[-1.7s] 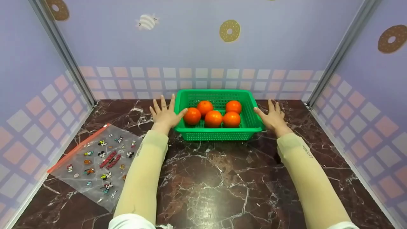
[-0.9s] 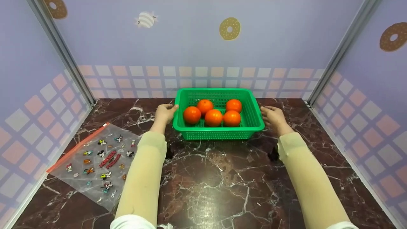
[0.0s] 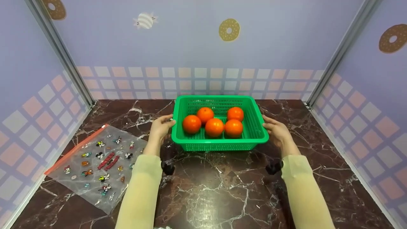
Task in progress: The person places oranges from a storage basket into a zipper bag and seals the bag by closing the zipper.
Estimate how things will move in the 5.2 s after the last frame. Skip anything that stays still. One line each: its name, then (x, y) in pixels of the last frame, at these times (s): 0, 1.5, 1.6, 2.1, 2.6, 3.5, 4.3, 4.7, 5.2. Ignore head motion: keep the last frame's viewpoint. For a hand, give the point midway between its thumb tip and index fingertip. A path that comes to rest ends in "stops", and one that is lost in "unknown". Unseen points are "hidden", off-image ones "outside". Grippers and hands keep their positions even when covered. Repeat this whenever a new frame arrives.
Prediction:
green plastic basket: (219, 123) (222, 141) stops
clear zipper bag with red zip: (100, 166) (100, 166) (100, 166) (100, 166) (101, 166) (115, 157) (119, 154) (119, 154) (122, 159)
left hand: (172, 115) (171, 135) (171, 136) (171, 136) (135, 133) (136, 148) (134, 142) (134, 143) (138, 151)
right hand: (260, 117) (267, 135) stops

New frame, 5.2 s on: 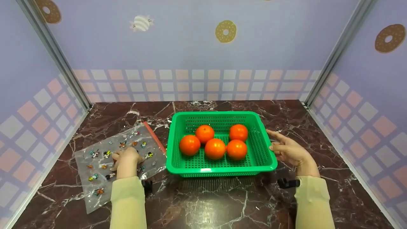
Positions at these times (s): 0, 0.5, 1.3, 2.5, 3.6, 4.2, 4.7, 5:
clear zipper bag with red zip: (120, 163) (117, 164) (117, 163) (127, 152) (141, 145) (148, 144) (151, 144) (152, 144)
left hand: (137, 154) (132, 156) (155, 148) (145, 130) (158, 126) (163, 125) (167, 128) (163, 129)
right hand: (265, 137) (265, 137) (265, 137) (265, 137) (206, 132) (171, 131) stops

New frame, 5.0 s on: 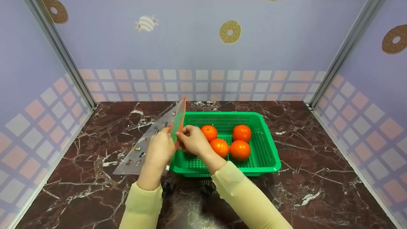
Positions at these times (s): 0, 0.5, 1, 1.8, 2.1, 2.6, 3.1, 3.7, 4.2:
clear zipper bag with red zip: (156, 143) (157, 134) (160, 136) (162, 140) stops
left hand: (166, 129) (133, 127) (147, 123) (156, 122) stops
right hand: (175, 133) (189, 131) (189, 132) (190, 130) (195, 130) (209, 133) (226, 139) (233, 145) (233, 146)

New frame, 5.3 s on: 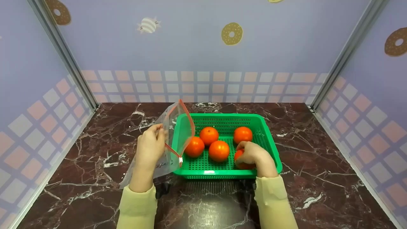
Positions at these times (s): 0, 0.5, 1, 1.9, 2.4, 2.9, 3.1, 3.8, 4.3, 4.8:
orange: (244, 158) (242, 154) (239, 147) (224, 137) (213, 134) (190, 127) (182, 127) (172, 139) (172, 142) (150, 155)
left hand: (160, 124) (160, 125) (160, 125) (160, 125) (160, 125) (159, 125) (159, 124) (156, 126) (154, 126) (149, 124)
right hand: (235, 154) (233, 147) (231, 138) (218, 128) (207, 126) (184, 118) (175, 119) (165, 133) (183, 123) (185, 130)

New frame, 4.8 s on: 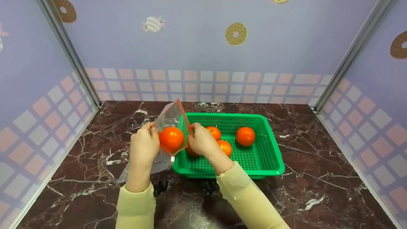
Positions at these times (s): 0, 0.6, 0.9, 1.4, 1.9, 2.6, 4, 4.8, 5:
left hand: (152, 122) (139, 119) (139, 117) (147, 120) (148, 120) stops
right hand: (187, 129) (185, 124) (185, 123) (186, 126) (189, 126) (200, 130) (210, 149) (211, 143) (210, 141)

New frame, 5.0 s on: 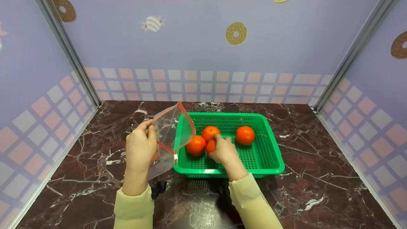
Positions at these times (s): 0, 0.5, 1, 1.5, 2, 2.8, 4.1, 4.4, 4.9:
orange: (216, 148) (213, 141) (212, 136) (213, 133) (211, 131) (201, 125) (162, 150) stops
right hand: (210, 141) (208, 136) (208, 131) (208, 127) (207, 124) (197, 120) (173, 136) (177, 134) (180, 132)

